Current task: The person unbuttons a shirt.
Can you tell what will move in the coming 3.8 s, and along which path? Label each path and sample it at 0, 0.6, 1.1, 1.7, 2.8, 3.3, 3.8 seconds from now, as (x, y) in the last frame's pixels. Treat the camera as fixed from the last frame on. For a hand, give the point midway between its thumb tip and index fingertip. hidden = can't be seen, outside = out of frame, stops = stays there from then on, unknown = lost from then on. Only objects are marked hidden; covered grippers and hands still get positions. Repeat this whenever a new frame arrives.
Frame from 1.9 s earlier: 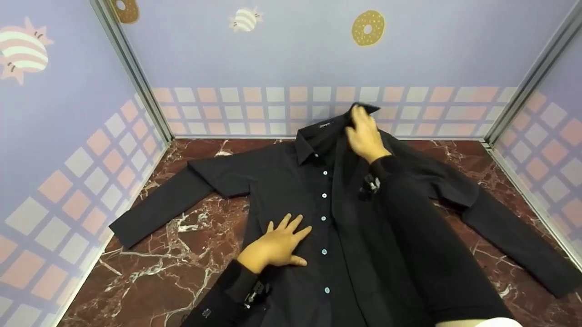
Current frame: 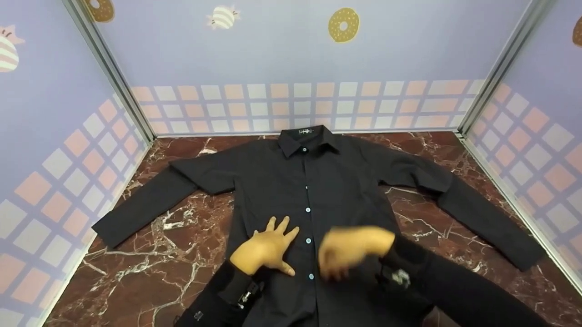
left hand: (292, 244) (244, 185) (233, 185) (268, 177) (214, 168) unknown

